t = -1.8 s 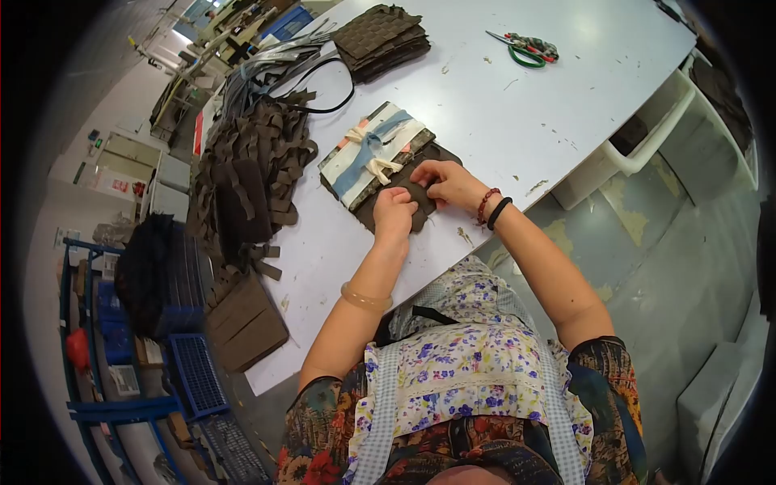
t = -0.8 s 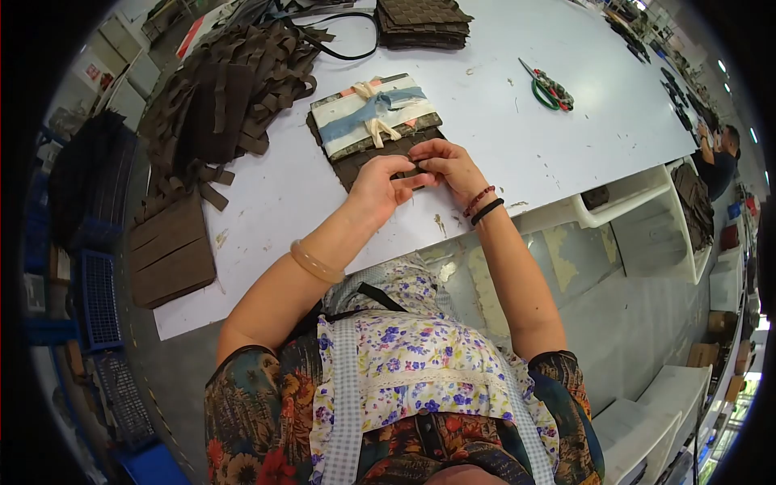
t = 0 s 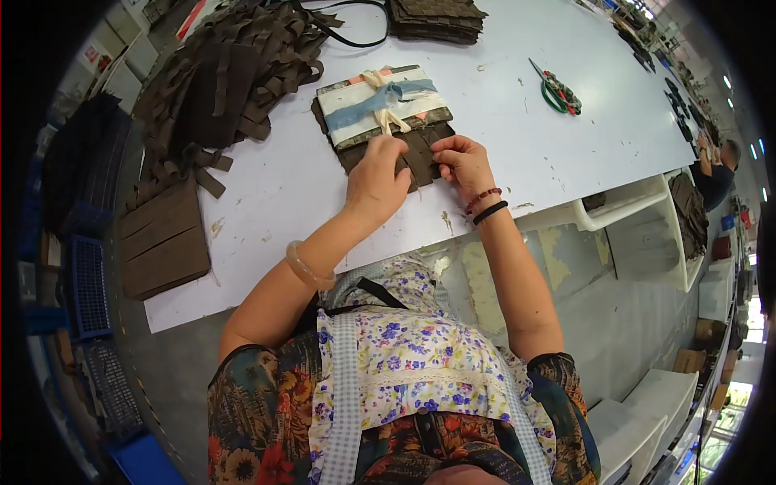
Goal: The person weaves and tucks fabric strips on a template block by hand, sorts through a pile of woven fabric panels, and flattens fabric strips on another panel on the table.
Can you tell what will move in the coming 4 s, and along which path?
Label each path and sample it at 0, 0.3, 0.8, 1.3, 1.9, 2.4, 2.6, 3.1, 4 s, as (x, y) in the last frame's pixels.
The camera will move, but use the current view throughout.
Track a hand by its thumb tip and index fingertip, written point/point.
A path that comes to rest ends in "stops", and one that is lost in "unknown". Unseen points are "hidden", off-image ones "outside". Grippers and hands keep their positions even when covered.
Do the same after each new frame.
brown woven fabric panel: (406, 149) (411, 150) (433, 150) (429, 160) (423, 163) (420, 164) (444, 151) (417, 162) (400, 167)
left hand: (404, 165)/(400, 151) (400, 160)/(401, 157) (427, 173)/(427, 164) (426, 180)/(440, 158) (414, 181)/(428, 167) (410, 186)/(434, 179) (411, 186)/(421, 179) (405, 184)/(420, 166) (394, 143)/(397, 134)
right hand: (436, 155)/(433, 148) (458, 156)/(455, 150) (504, 153)/(501, 141) (461, 169)/(464, 162) (464, 172)/(468, 166) (439, 166)/(434, 152) (403, 173)/(402, 156) (431, 169)/(433, 161) (424, 164)/(430, 163)

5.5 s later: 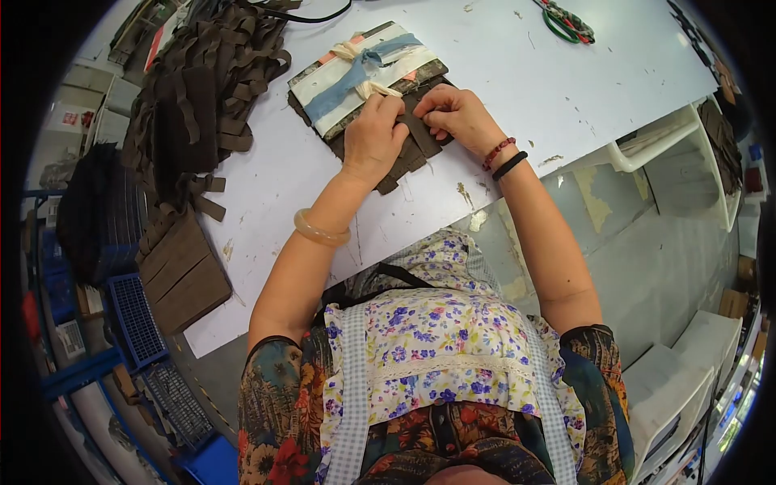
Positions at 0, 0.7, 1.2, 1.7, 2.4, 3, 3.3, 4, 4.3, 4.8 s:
brown woven fabric panel: (407, 131) (396, 133) (405, 136) (412, 133) (400, 131) (409, 134) (420, 133) (437, 132) stops
left hand: (401, 123)/(400, 110) (372, 115)/(366, 100) (432, 76)/(426, 70) (423, 77)/(419, 69) (389, 89)/(386, 79) (419, 112)/(418, 107) (418, 115)/(414, 111) (432, 104)/(438, 96) (428, 101)/(435, 92) (424, 101)/(436, 93)
right hand: (425, 116)/(419, 115) (425, 113)/(419, 115) (434, 104)/(432, 106) (439, 111)/(438, 105) (430, 118)/(432, 105) (438, 112)/(435, 112) (437, 107)/(434, 108) (451, 96)/(447, 99) (452, 98)/(450, 97) (451, 103)/(446, 100)

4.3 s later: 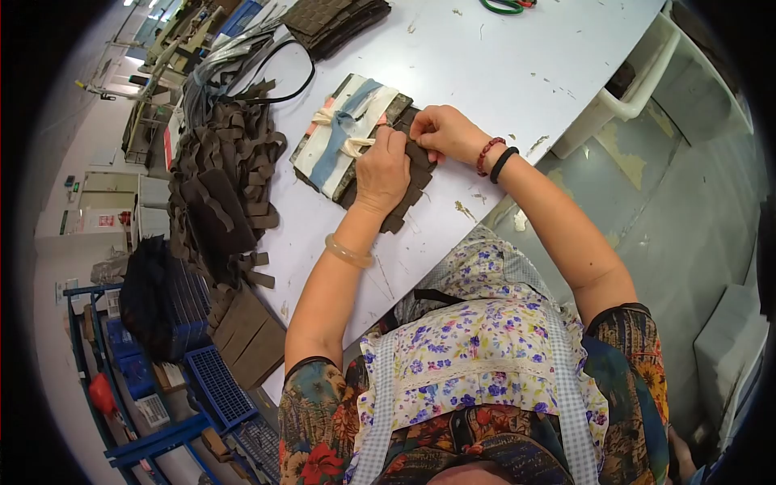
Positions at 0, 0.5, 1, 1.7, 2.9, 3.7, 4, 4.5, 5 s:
brown woven fabric panel: (413, 170) (413, 172) (409, 171) (409, 175) (424, 158) (409, 159) (414, 156) (419, 148) (419, 147)
left hand: (401, 151)/(402, 143) (399, 152)/(403, 143) (398, 155)/(401, 143) (400, 158)/(403, 146) (411, 145)/(410, 140) (420, 155)/(403, 144) (425, 160)/(411, 144) (428, 147)/(415, 132) (433, 152)/(416, 136)
right hand: (418, 141)/(417, 140) (419, 145)/(415, 145) (418, 146)/(410, 142) (419, 142)/(420, 144) (455, 112)/(460, 110) (420, 120)/(417, 118) (431, 105)/(428, 100) (437, 128)/(439, 119) (442, 116)/(438, 112)

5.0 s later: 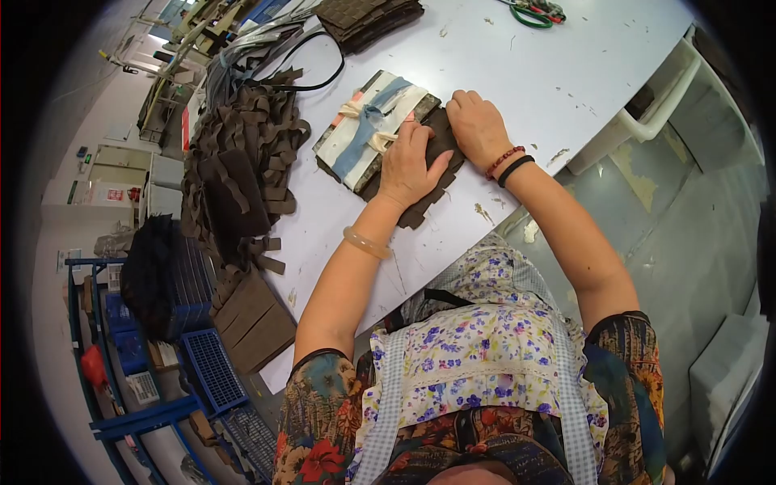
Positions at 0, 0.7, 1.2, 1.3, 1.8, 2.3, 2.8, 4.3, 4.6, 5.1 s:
brown woven fabric panel: (433, 148) (426, 162) (429, 215) (432, 209) (447, 198) (439, 205) (431, 207) (436, 193) (435, 185) (437, 180)
cloth-wrapped block with blue tie: (375, 127) (380, 135) (391, 157) (393, 156) (387, 145) stops
left hand: (447, 155)/(432, 137) (461, 226)/(454, 188) (443, 278)/(439, 243) (446, 274)/(443, 237) (477, 258)/(466, 221) (470, 230)/(462, 219) (470, 237)/(470, 216) (473, 218)/(480, 196) (474, 208)/(479, 187) (480, 203)/(483, 180)
right hand: (459, 120)/(455, 115) (469, 131)/(472, 119) (489, 219)/(492, 199) (501, 211)/(499, 194) (522, 205)/(516, 186) (506, 191)/(505, 173) (493, 160)/(488, 154) (499, 177)/(507, 162) (492, 159)/(497, 145) (503, 173)/(505, 159)

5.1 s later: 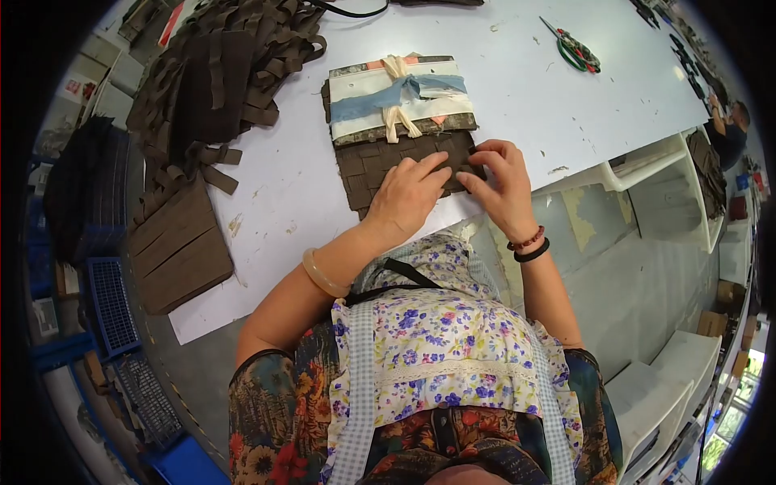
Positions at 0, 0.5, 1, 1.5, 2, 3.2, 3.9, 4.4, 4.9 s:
brown woven fabric panel: (403, 158) (399, 155) (400, 149) (398, 149) (397, 159) (404, 172) (410, 175) (415, 176) (407, 172)
left hand: (436, 193)/(447, 173) (418, 183)/(424, 163) (409, 182)/(413, 157) (399, 168)/(406, 148) (411, 135)/(419, 136) (401, 136)/(412, 135) (418, 153)/(425, 147) (423, 148)/(429, 145) (424, 143)/(430, 137)
right hand: (469, 173)/(477, 162) (470, 174)/(481, 170) (461, 172)/(470, 164) (466, 158)/(468, 146) (450, 150)/(456, 144) (461, 178)/(465, 175) (446, 157)/(447, 147) (444, 161)/(450, 148) (437, 155)/(443, 148)

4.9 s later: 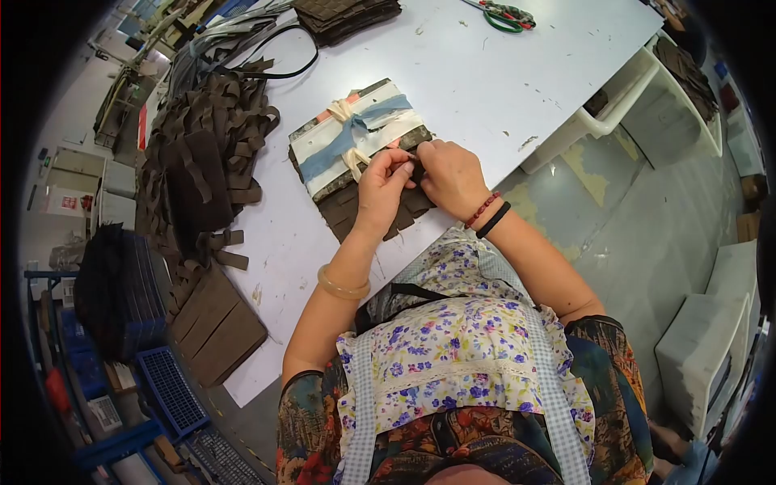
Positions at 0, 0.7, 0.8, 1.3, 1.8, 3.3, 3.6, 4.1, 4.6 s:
left hand: (410, 164)/(413, 157) (407, 179)/(395, 168) (404, 177)/(394, 164) (402, 176)/(395, 166) (401, 180)/(395, 167) (404, 163)/(400, 164) (409, 164)/(405, 165) (404, 163)/(400, 162) (418, 166)/(420, 162)
right hand: (426, 171)/(428, 162) (418, 168)/(427, 166) (417, 169)/(426, 169) (430, 174)/(426, 166) (427, 179)/(421, 166) (445, 166)/(444, 165) (438, 168)/(439, 164) (433, 153)/(437, 155) (438, 156)/(442, 155)

